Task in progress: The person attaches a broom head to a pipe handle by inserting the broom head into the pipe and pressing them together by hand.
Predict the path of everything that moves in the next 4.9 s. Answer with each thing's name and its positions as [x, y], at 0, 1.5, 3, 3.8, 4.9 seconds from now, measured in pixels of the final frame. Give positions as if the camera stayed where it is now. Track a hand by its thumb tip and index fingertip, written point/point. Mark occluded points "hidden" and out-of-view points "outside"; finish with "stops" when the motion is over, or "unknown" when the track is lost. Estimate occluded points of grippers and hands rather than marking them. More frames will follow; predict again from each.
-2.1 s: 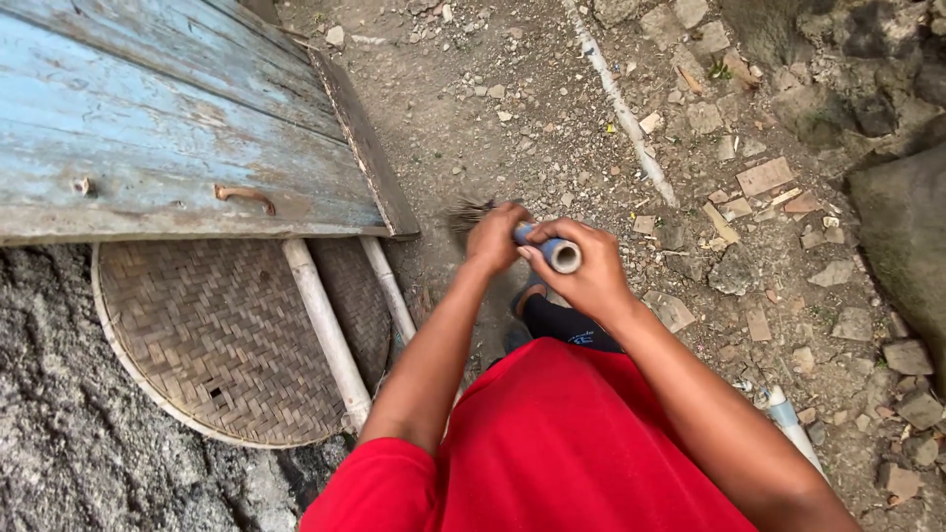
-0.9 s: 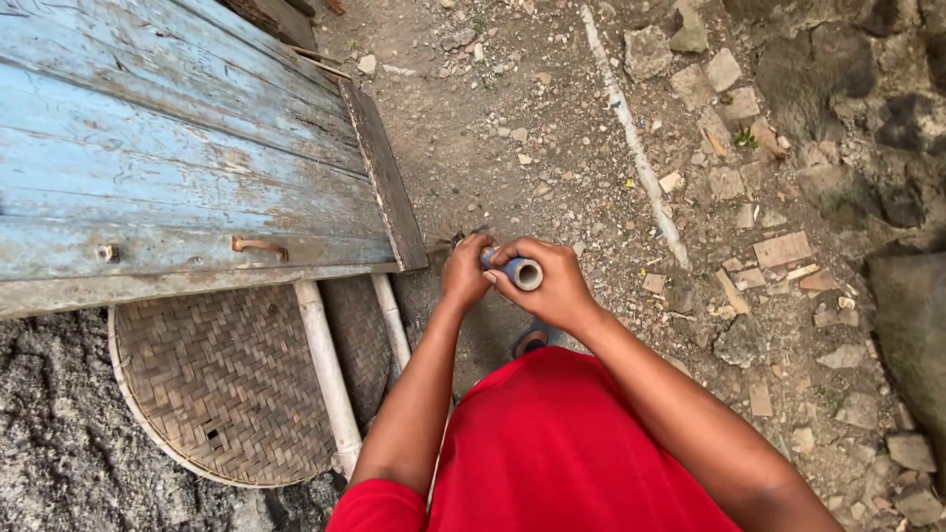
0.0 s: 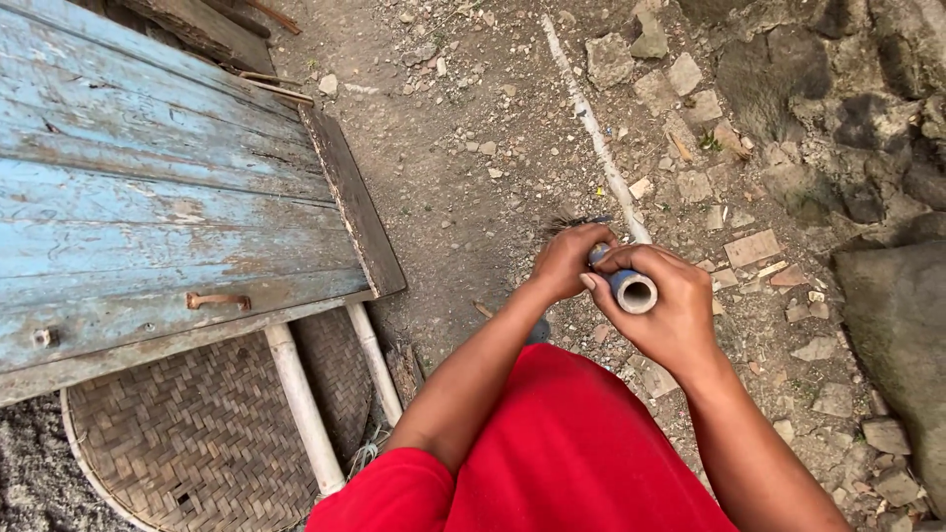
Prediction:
stick broom with blue pipe handle: [599, 254] [564, 242] [486, 181] [430, 152] [489, 130]
left hand: [603, 263]/[611, 246] [573, 247]/[575, 230] [495, 202]/[499, 175] [437, 176]/[447, 150] [506, 162]/[515, 138]
right hand: [592, 279]/[605, 263] [552, 272]/[562, 258] [469, 203]/[477, 179] [420, 167]/[425, 145] [461, 133]/[469, 119]

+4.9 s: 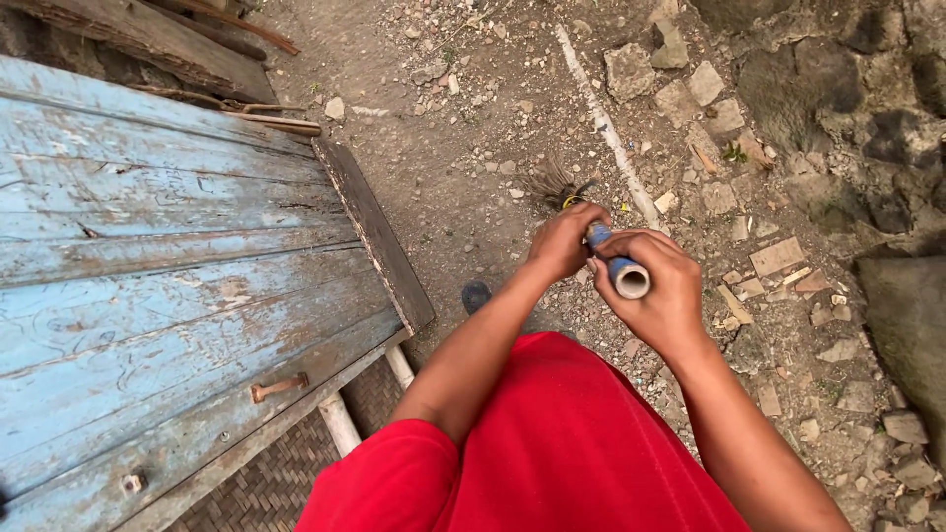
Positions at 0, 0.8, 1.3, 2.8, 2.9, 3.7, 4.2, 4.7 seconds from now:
stick broom with blue pipe handle: [596, 233] [453, 215] [497, 188] [396, 171] [403, 157] [478, 69] [373, 72] [411, 48]
left hand: [593, 245]/[605, 222] [452, 228]/[457, 205] [496, 203]/[507, 180] [406, 185]/[406, 164] [414, 178]/[415, 151] [483, 108]/[493, 77] [382, 104]/[387, 79] [423, 88]/[425, 59]
right hand: [595, 266]/[607, 254] [462, 236]/[468, 219] [504, 203]/[513, 187] [390, 183]/[396, 165] [403, 168]/[407, 151] [469, 59]/[478, 39] [363, 71]/[365, 43] [407, 32]/[407, 12]

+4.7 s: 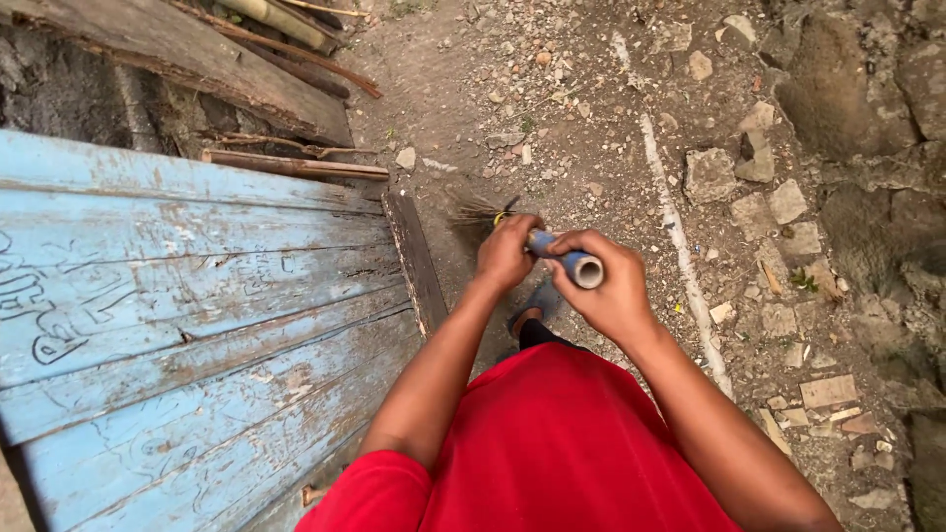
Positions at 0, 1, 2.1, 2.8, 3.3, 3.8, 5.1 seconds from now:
stick broom with blue pipe handle: [538, 241] [543, 210] [651, 176] [500, 124] [516, 105] [617, 88] [489, 55]
left hand: [531, 251]/[540, 226] [529, 216]/[539, 198] [642, 205]/[656, 173] [485, 147]/[496, 126] [513, 134]/[521, 114] [616, 128]/[628, 105] [489, 89]/[500, 66]
right hand: [552, 267]/[557, 251] [571, 230]/[578, 214] [654, 186]/[670, 171] [524, 125]/[531, 111] [527, 98]/[533, 85] [616, 72]/[630, 60] [491, 41]/[498, 21]

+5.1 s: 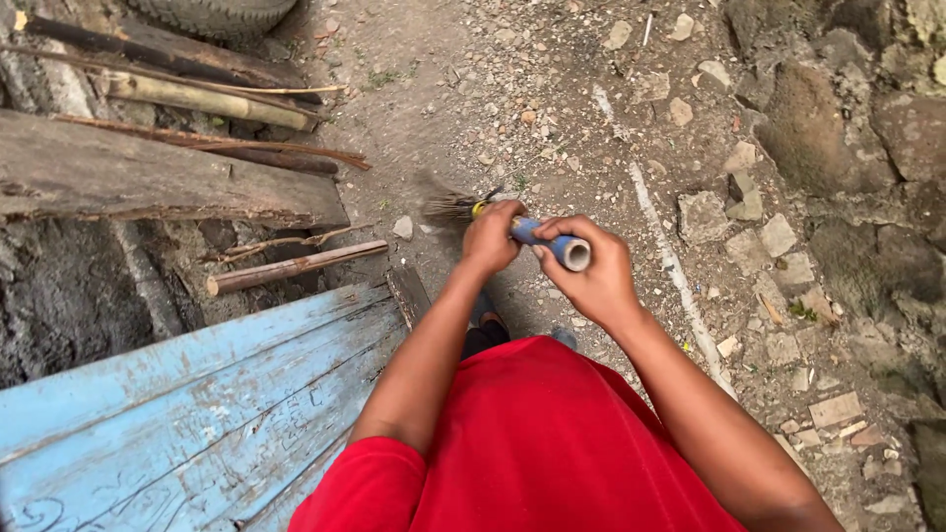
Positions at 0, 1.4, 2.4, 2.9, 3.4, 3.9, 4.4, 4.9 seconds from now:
stick broom with blue pipe handle: [523, 229] [435, 214] [589, 208] [478, 204] [413, 212] [495, 162] [450, 92] [368, 67]
left hand: [515, 235]/[524, 214] [440, 222]/[438, 203] [596, 229]/[605, 199] [477, 216]/[490, 194] [430, 223]/[424, 202] [511, 184]/[516, 159] [464, 126]/[472, 92] [378, 101]/[381, 73]
right hand: [539, 251]/[545, 235] [443, 224]/[451, 208] [561, 232]/[580, 221] [483, 228]/[493, 217] [414, 226]/[416, 213] [472, 179]/[482, 163] [439, 84]/[447, 67] [362, 64]/[365, 42]

